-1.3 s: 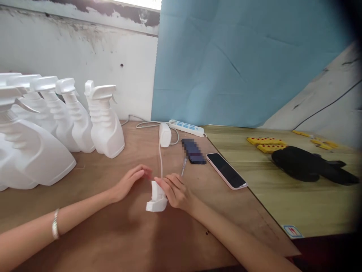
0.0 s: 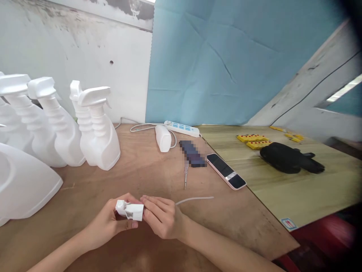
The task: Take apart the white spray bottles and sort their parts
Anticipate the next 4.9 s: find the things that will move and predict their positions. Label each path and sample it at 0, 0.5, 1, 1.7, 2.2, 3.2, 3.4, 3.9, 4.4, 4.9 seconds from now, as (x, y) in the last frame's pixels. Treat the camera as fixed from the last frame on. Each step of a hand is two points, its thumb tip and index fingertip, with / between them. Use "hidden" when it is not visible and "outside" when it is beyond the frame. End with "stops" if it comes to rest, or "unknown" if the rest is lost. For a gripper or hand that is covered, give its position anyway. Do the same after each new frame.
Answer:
white trigger spray head: (130, 210) (132, 217) (138, 222) (144, 231) (142, 237) (132, 230) (133, 228) (132, 226) (137, 212) (136, 209)
thin translucent dip tube: (182, 201) (181, 207) (184, 203) (199, 218) (203, 226) (208, 221) (189, 215) (126, 186) (132, 186) (132, 186)
clear-handled screwdriver: (186, 174) (186, 174) (186, 174) (186, 174) (186, 174) (186, 174) (186, 174) (186, 174) (184, 182) (182, 194)
left hand: (140, 224)/(137, 214) (138, 233)/(129, 221) (139, 244)/(133, 229) (138, 253)/(138, 238) (132, 257)/(132, 237) (123, 248)/(128, 233) (125, 252)/(134, 225) (135, 251)/(131, 225) (142, 223)/(143, 202) (141, 218)/(143, 201)
right hand: (147, 214)/(144, 213) (148, 225)/(142, 223) (154, 229)/(146, 225) (161, 237)/(159, 236) (158, 241)/(160, 242) (171, 242)/(168, 244) (167, 209)/(167, 212) (123, 176)/(129, 168) (183, 168)/(184, 162) (178, 194)/(179, 191)

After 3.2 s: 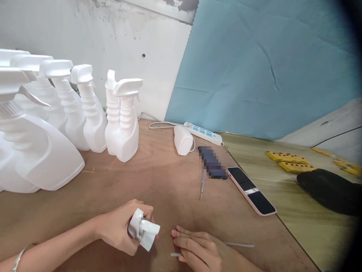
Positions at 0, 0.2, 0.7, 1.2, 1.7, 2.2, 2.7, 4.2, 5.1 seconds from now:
white trigger spray head: (143, 230) (148, 231) (149, 232) (154, 214) (154, 207) (156, 205) (159, 207) (160, 211) (160, 211)
thin translucent dip tube: (227, 244) (205, 230) (140, 182) (147, 183) stops
clear-handled screwdriver: (203, 184) (203, 184) (203, 184) (201, 192) (210, 209) (189, 240) (190, 235) (186, 198) (181, 199)
left hand: (133, 246)/(140, 232) (136, 252)/(147, 226) (147, 255)/(144, 225) (154, 226)/(157, 203) (153, 219)/(157, 202) (155, 217)/(158, 203) (156, 218)/(159, 206) (157, 228)/(157, 216) (156, 216)/(152, 200)
right hand: (184, 257)/(179, 256) (183, 218)/(181, 220) (141, 172)/(146, 164) (201, 176)/(204, 170) (202, 208)/(207, 205) (182, 234)/(181, 241) (179, 228)/(186, 238) (183, 191)/(189, 200) (180, 189)/(186, 196)

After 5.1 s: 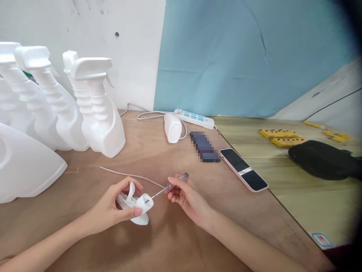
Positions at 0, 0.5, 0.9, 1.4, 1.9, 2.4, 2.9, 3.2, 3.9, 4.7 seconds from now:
white trigger spray head: (136, 204) (130, 187) (129, 183) (133, 190) (145, 205) (212, 185) (216, 184) stops
thin translucent dip tube: (134, 175) (134, 175) (134, 175) (134, 175) (134, 175) (142, 175) (151, 183) stops
small white ring gasket: (147, 201) (159, 187) (146, 203) stops
clear-handled screwdriver: (169, 187) (180, 179) (172, 192) (188, 184) (159, 216) (227, 190) (219, 196) (193, 203) (208, 220) (208, 220)
white plastic bottle body: (109, 129) (109, 129) (109, 129) (109, 129) (109, 129) (109, 129) (109, 129) (107, 126) (145, 175) (165, 201)
white trigger spray head: (92, 69) (92, 69) (92, 69) (92, 69) (92, 69) (92, 69) (92, 69) (92, 69) (216, 156) (240, 160)
left hand: (143, 208)/(140, 192) (135, 191)/(132, 176) (136, 190)/(132, 180) (135, 195)/(130, 175) (141, 214)/(142, 185) (133, 177)/(135, 181) (114, 145)/(97, 129) (114, 138)/(94, 126) (137, 192)/(141, 182) (132, 185)/(143, 182)
right hand: (168, 177)/(175, 184) (180, 171)/(185, 178) (168, 184)/(173, 188) (173, 181)/(168, 180) (154, 214)/(145, 201) (215, 185)/(221, 184) (222, 201)/(215, 192) (194, 204)/(189, 200) (221, 150)/(190, 149) (233, 150)/(232, 160)

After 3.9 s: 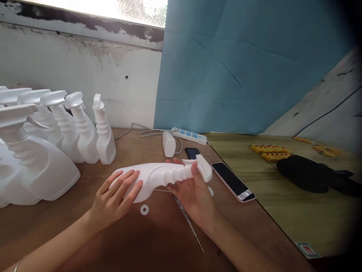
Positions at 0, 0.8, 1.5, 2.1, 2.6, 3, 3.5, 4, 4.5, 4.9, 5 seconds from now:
white plastic bottle body: (144, 180) (159, 202) (149, 193) (145, 146) (158, 140) (160, 140) (157, 144) stops
white trigger spray head: (201, 167) (218, 170) (240, 169) (248, 255) (182, 255) (180, 253) (162, 238) (141, 209) (134, 222) (129, 240) (128, 240)
thin translucent dip tube: hidden hidden (218, 174) (203, 192) (192, 199) (193, 199) (208, 204) (197, 208) (190, 208) (173, 201) (168, 199)
left hand: (138, 193)/(141, 184) (134, 187)/(143, 188) (121, 179)/(133, 181) (151, 152)/(138, 149) (165, 143)/(154, 141) (166, 140)/(155, 137) (148, 149)/(143, 144) (148, 214)/(144, 206) (134, 233)/(129, 216) (123, 261)/(125, 231) (123, 265)/(124, 231)
right hand: (195, 161)/(177, 160) (209, 162)/(208, 169) (243, 158)/(231, 166) (193, 252)/(205, 250) (162, 247)/(177, 249) (162, 242)/(173, 247) (167, 211)/(172, 218) (158, 219)/(146, 207) (151, 217)/(153, 225) (146, 250)/(152, 263) (142, 250)/(144, 262)

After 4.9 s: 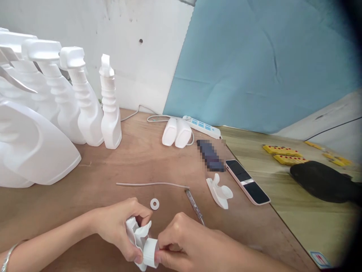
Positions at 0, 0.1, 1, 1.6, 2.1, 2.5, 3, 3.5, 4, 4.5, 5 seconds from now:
thin translucent dip tube: (152, 183) (152, 183) (152, 183) (152, 183) (136, 177) (139, 175) stops
clear-handled screwdriver: (197, 211) (197, 211) (197, 211) (197, 211) (197, 211) (197, 211) (187, 199) (178, 213) (187, 199) (187, 202) (183, 207)
white trigger spray head: (141, 242) (141, 242) (147, 239) (147, 235) (149, 203) (144, 189) (145, 190) (146, 189) (149, 196) (149, 195) (148, 191)
thin translucent dip tube: (194, 202) (187, 198) (151, 179) (147, 180) (137, 179) (140, 177) stops
small white ring gasket: hidden hidden hidden hidden (157, 207) (149, 188) (151, 189) (152, 188) (154, 196) (155, 194) (154, 189)
left hand: (136, 269)/(136, 230) outside/(135, 231) outside/(146, 234) (144, 263)/(162, 228) (151, 217)/(147, 204) (146, 193)/(137, 191) (150, 196)/(153, 187) (149, 196)/(155, 186) (147, 199)/(159, 190) (147, 199)/(157, 187) (148, 197)/(157, 185)
right hand: (163, 257)/outside (159, 259)/(161, 271) (123, 186)/(127, 181) (166, 186)/(155, 177) (156, 173)/(152, 173) (188, 204)/(202, 204) (187, 203)/(193, 196) (176, 217)/(179, 224) (185, 202)/(194, 199) (185, 203)/(194, 200) (177, 207)/(186, 206)

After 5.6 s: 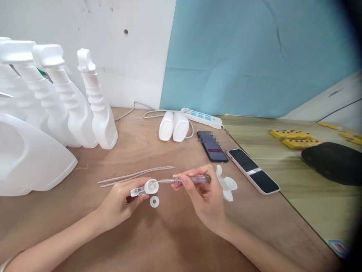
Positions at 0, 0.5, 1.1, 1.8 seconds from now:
clear-handled screwdriver: (182, 180) (183, 183) (179, 174) (184, 211)
white trigger spray head: (145, 188) (144, 193) (145, 193) (150, 175)
small white ring gasket: (152, 186) (150, 192) (153, 192) (166, 190)
left hand: (145, 195)/(154, 183) (145, 197)/(154, 186) (147, 199)/(155, 186) (142, 182)/(159, 174)
right hand: (184, 178)/(192, 177) (185, 180)/(192, 177) (186, 164)/(187, 170) (178, 178)/(162, 179)

